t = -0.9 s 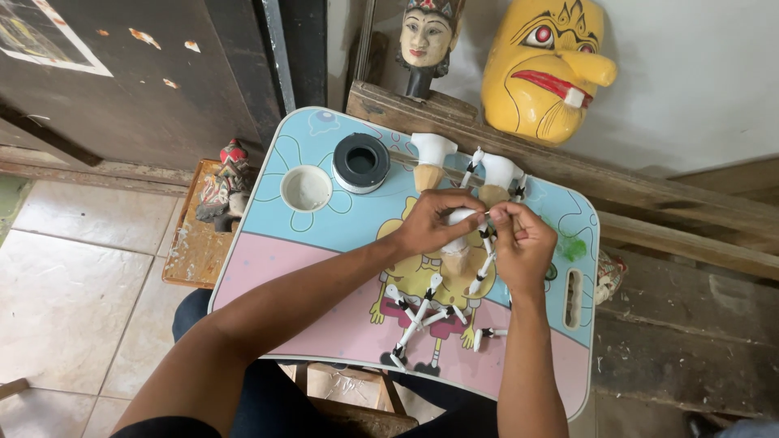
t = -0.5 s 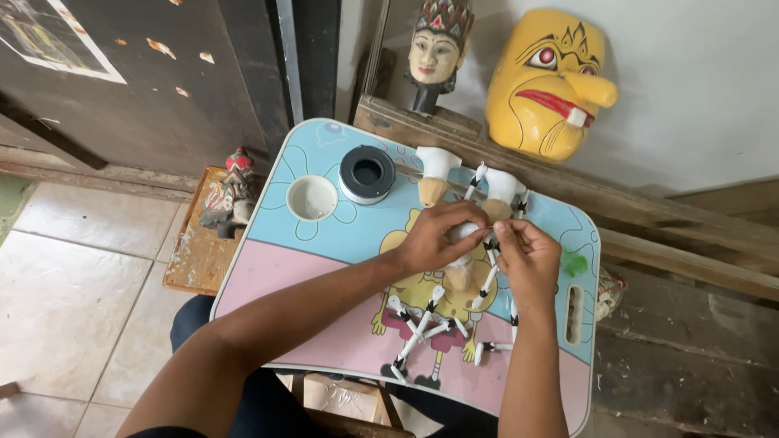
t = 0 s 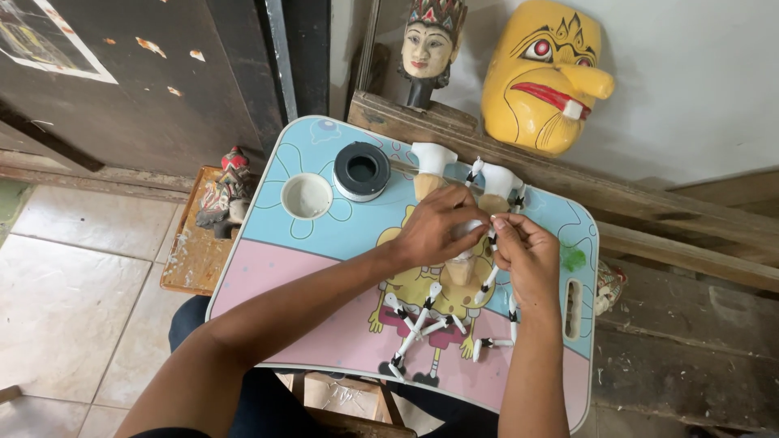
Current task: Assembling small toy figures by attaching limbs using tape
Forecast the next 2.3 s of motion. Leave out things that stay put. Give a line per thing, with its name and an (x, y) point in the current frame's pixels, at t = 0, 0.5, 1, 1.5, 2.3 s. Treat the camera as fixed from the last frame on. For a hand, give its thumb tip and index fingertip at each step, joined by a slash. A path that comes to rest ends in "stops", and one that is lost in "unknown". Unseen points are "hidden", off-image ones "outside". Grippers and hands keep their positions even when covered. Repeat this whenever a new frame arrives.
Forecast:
white jointed puppet arm with black bands: (493, 273) (492, 271) (494, 272) (496, 272) (476, 270)
left hand: (486, 227)/(487, 223) (486, 211)/(475, 227) (489, 210)/(483, 230) (494, 214)/(484, 231) (488, 225)/(475, 227)
right hand: (499, 221)/(491, 218) (493, 224)/(486, 221) (500, 222)/(492, 222) (498, 225)/(494, 220) (498, 236)/(495, 234)

